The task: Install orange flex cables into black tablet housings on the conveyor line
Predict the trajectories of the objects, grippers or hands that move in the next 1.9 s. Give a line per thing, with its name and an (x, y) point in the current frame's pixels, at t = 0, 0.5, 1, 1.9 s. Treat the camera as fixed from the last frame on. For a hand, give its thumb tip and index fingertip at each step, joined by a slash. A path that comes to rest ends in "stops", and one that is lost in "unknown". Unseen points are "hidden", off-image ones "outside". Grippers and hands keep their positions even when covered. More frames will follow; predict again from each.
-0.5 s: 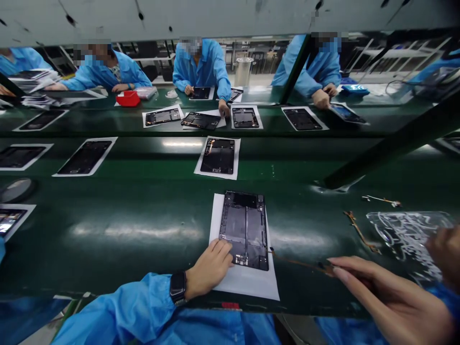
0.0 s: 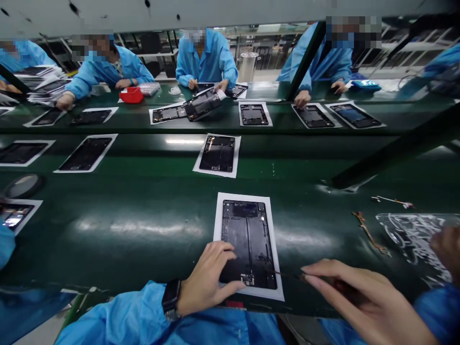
orange flex cable: (292, 275) (237, 225) (228, 215) (231, 219)
left hand: (241, 285)/(238, 260) (229, 243)/(236, 233) (223, 228)/(226, 226) (231, 234)/(234, 230)
right hand: (309, 283)/(302, 273) (239, 211)/(238, 214) (230, 205)/(229, 203) (230, 208)/(231, 200)

